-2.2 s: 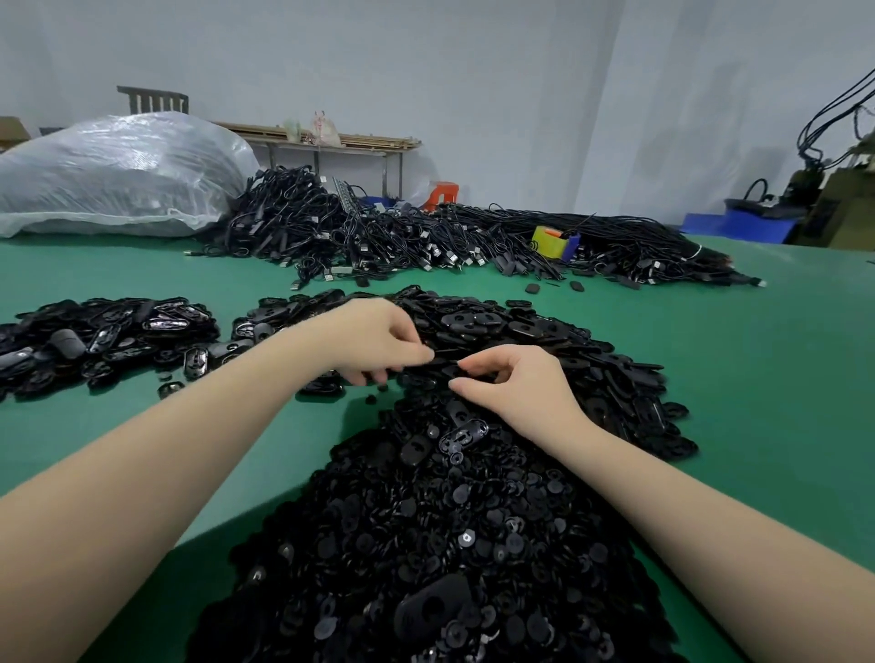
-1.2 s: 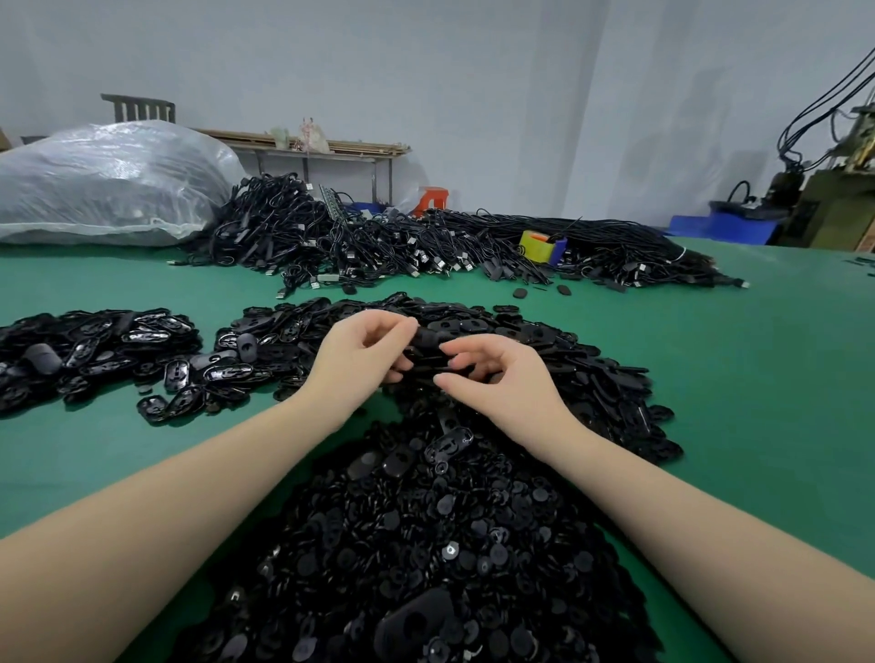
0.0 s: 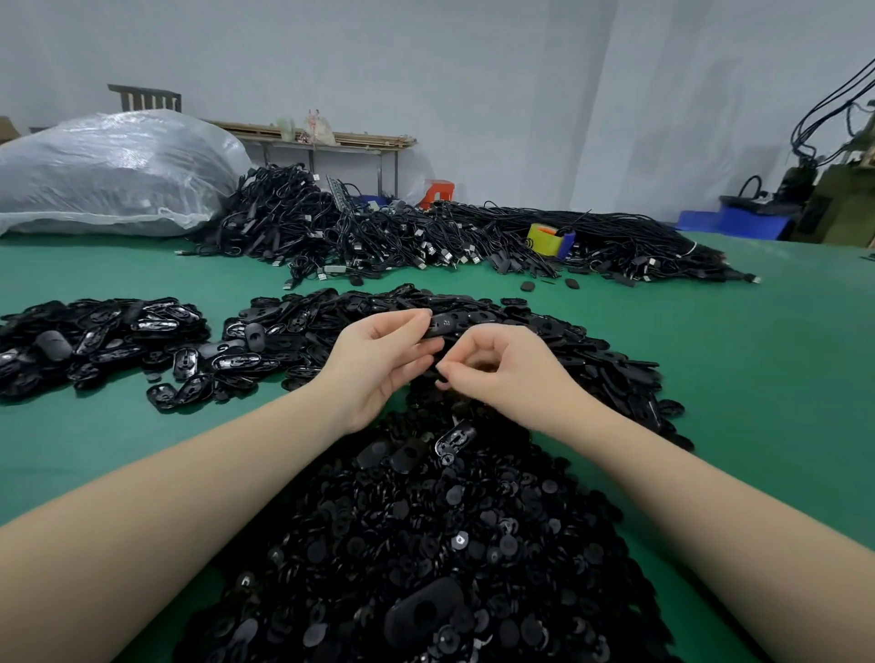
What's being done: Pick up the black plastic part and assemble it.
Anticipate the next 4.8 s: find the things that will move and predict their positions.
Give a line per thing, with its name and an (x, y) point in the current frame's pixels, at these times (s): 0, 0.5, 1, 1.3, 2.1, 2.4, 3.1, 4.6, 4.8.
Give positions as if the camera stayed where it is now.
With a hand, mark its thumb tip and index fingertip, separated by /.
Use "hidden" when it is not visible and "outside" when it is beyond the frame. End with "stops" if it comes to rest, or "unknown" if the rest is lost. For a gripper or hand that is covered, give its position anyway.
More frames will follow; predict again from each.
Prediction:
black oval plastic shell: (440, 324) (439, 326) (441, 326) (435, 326) (450, 328) (449, 331) (459, 350) stops
left hand: (427, 316)/(430, 313) (426, 318)/(423, 319) (429, 331)/(438, 312) (433, 342)/(435, 311) (441, 333)/(440, 318) (434, 341)/(442, 318) (459, 344)/(468, 339) (455, 346)/(459, 335) (455, 347)/(460, 337)
right hand: (441, 369)/(444, 376) (435, 383)/(415, 374) (432, 381)/(429, 369) (458, 353)/(459, 346) (467, 343)/(469, 341) (468, 349)/(470, 335) (470, 350)/(455, 334) (464, 352)/(462, 345) (464, 353)/(460, 346)

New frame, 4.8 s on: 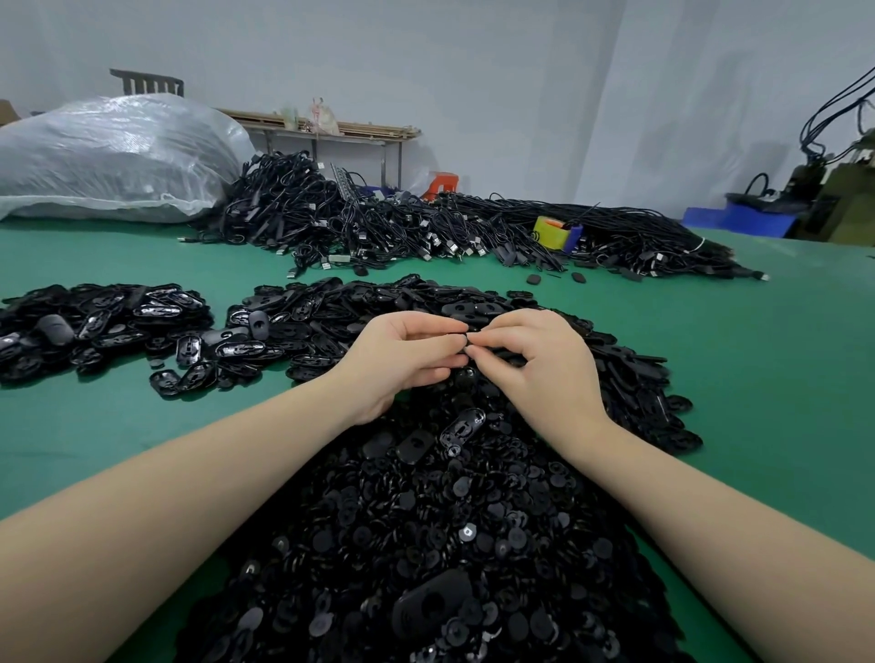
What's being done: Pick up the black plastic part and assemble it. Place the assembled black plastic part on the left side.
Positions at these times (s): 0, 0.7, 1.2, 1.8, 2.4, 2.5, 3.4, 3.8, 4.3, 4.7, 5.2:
black oval plastic shell: (468, 339) (458, 327) (466, 344) (468, 348) (470, 350) (469, 351) (118, 232) hidden hidden hidden hidden
black oval plastic shell: hidden hidden hidden hidden hidden hidden hidden hidden (439, 357) (459, 325) (465, 340)
left hand: (462, 338)/(467, 328) (455, 332)/(466, 319) (461, 346)/(469, 330) (461, 352)/(469, 334) (462, 354)/(469, 340) (461, 354)/(470, 339) (123, 242)/(121, 221) (300, 236)/(311, 219) (438, 362)/(443, 343) (442, 323)/(460, 322) (462, 341)/(473, 331)
right hand: (471, 345)/(467, 337) (467, 339)/(457, 325) (471, 347)/(467, 340) (469, 353)/(467, 348) (470, 356)/(469, 352) (469, 356)/(468, 349) (494, 313)/(476, 330) (499, 315)/(484, 329) (495, 315)/(481, 331) (480, 326)/(473, 325) (469, 343)/(468, 333)

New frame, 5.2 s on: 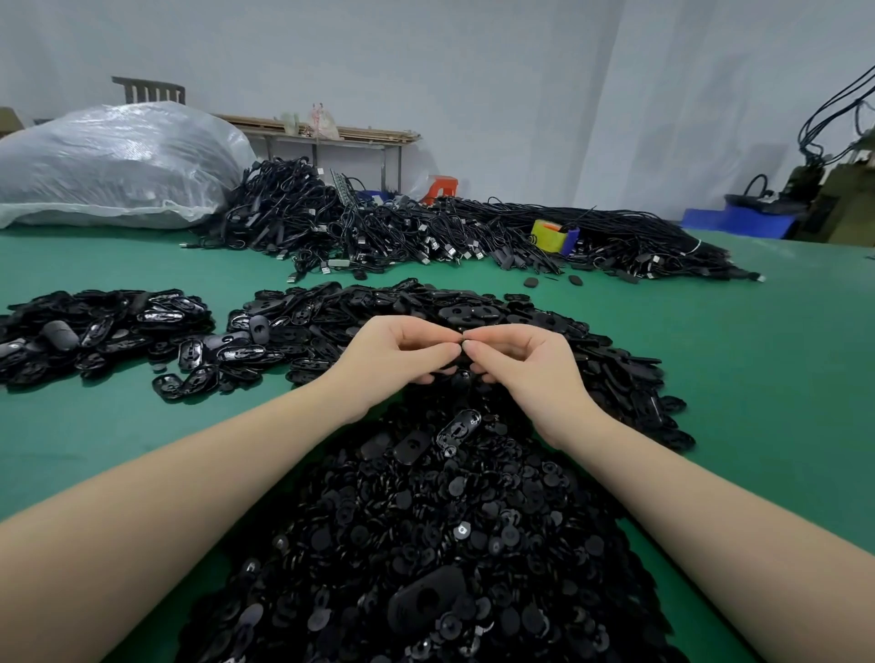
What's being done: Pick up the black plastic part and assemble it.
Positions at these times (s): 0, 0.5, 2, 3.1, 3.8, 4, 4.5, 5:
black oval plastic shell: (461, 343) (452, 329) (442, 329) (452, 338) (459, 341) (456, 341) (455, 341) (462, 342)
left hand: (458, 344)/(469, 334) (446, 332)/(452, 322) (415, 356)/(451, 315) (438, 342)/(454, 326) (459, 335)/(469, 339) (456, 333)/(465, 341) (449, 332)/(460, 332) (460, 336)/(467, 328)
right hand: (466, 346)/(464, 336) (470, 421)/(470, 412) (433, 422)/(440, 425) (474, 341)/(467, 329) (462, 338)/(461, 328) (461, 342)/(458, 327) (467, 345)/(463, 333) (468, 348)/(463, 336)

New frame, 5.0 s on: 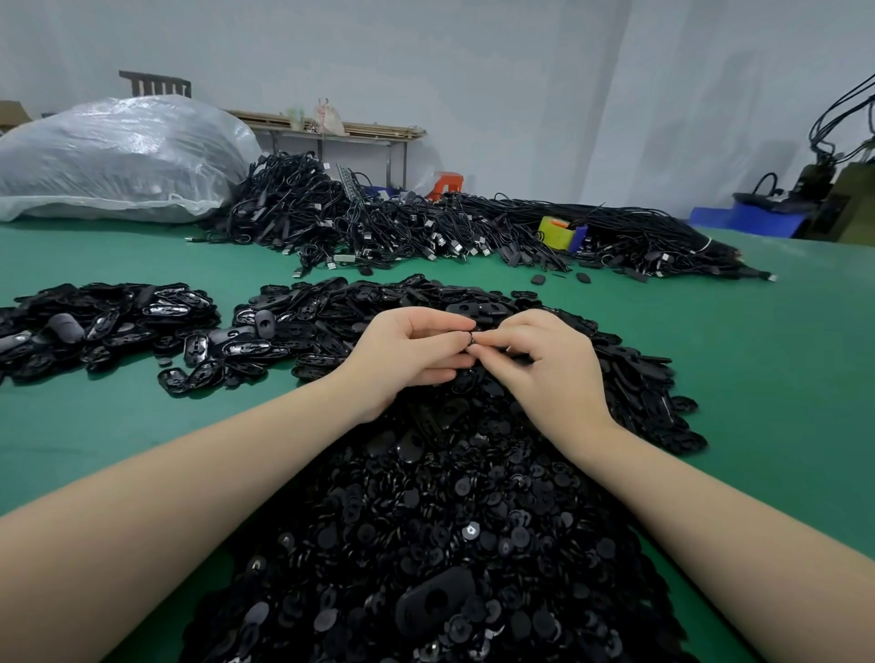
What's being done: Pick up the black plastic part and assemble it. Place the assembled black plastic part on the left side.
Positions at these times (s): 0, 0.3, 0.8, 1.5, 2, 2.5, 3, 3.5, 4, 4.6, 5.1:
left hand: (468, 333)/(475, 324) (466, 336)/(477, 327) (464, 337)/(473, 329) (462, 336)/(472, 326) (466, 342)/(482, 333) (467, 347)/(476, 328) (468, 353)/(478, 332) (467, 347)/(475, 331) (452, 348)/(473, 328) (123, 283)/(130, 240) (397, 324)/(403, 318)
right hand: (476, 345)/(471, 332) (473, 345)/(469, 333) (469, 345)/(463, 334) (469, 345)/(463, 333) (473, 347)/(470, 338) (471, 352)/(466, 341) (471, 356)/(469, 348) (474, 353)/(469, 344) (479, 334)/(470, 334) (503, 316)/(486, 319) (497, 319)/(480, 324)

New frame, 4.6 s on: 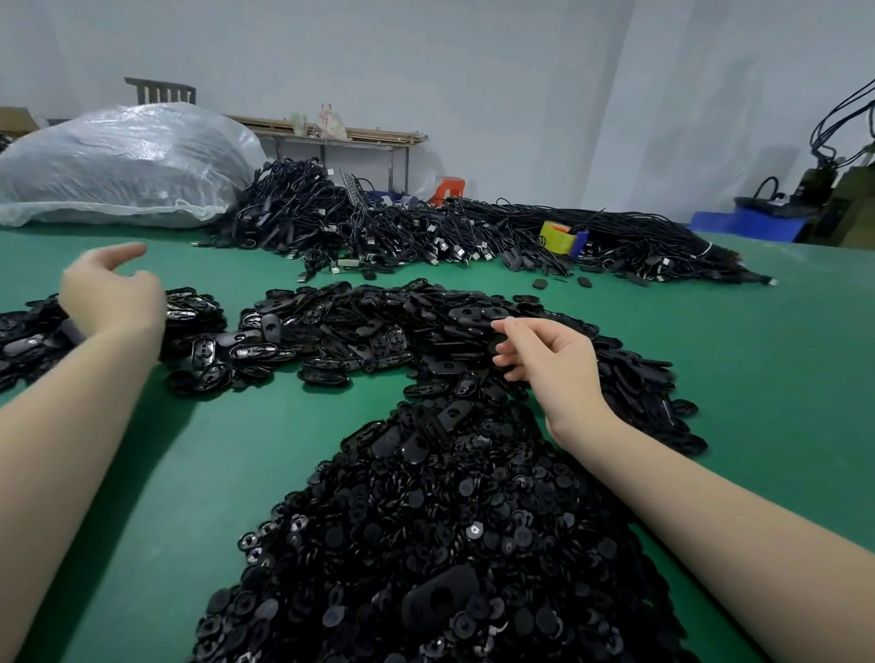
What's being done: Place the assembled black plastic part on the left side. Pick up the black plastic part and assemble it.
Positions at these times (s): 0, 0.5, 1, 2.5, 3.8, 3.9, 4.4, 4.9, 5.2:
black oval plastic shell: hidden hidden (413, 338) (454, 336) (454, 336) (455, 336) (456, 332) (468, 335) (456, 333)
left hand: (133, 287)/(140, 245) (401, 328)/(407, 322) (403, 320)/(425, 319) (454, 346)/(466, 321) (447, 342)/(465, 319) (447, 342)/(464, 318) (454, 340)/(465, 322) (459, 342)/(471, 331) (456, 349)/(467, 319)
right hand: (505, 320)/(489, 323) (499, 323)/(482, 328) (496, 329)/(481, 333) (435, 461)/(426, 446) (446, 420)/(430, 406) (451, 413)/(434, 396) (448, 409)/(430, 388) (479, 344)/(478, 332) (508, 354)/(493, 348)

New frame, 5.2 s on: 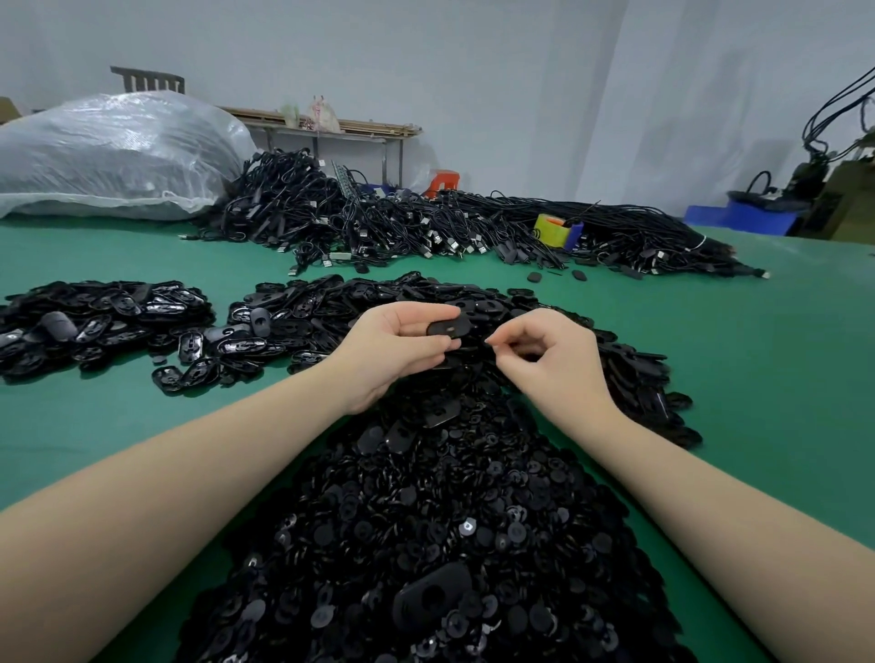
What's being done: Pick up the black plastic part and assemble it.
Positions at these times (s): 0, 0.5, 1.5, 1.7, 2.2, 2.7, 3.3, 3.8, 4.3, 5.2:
black oval plastic shell: (450, 327) (455, 328) (466, 342) stops
left hand: (450, 343)/(460, 312) (447, 330)/(460, 314) (465, 339)/(474, 336) (462, 334)/(475, 332) (464, 333)/(480, 338) (469, 333)/(482, 332) (466, 327)/(484, 333) (465, 328)/(476, 334) (456, 337)/(473, 324) (460, 343)/(475, 331)
right hand: (503, 348)/(487, 342) (502, 348)/(484, 342) (479, 344)/(465, 332) (477, 339)/(470, 327) (476, 338)/(464, 328) (474, 342)/(463, 334) (472, 342)/(467, 329) (472, 343)/(468, 332) (471, 347)/(470, 337) (468, 349)/(463, 345)

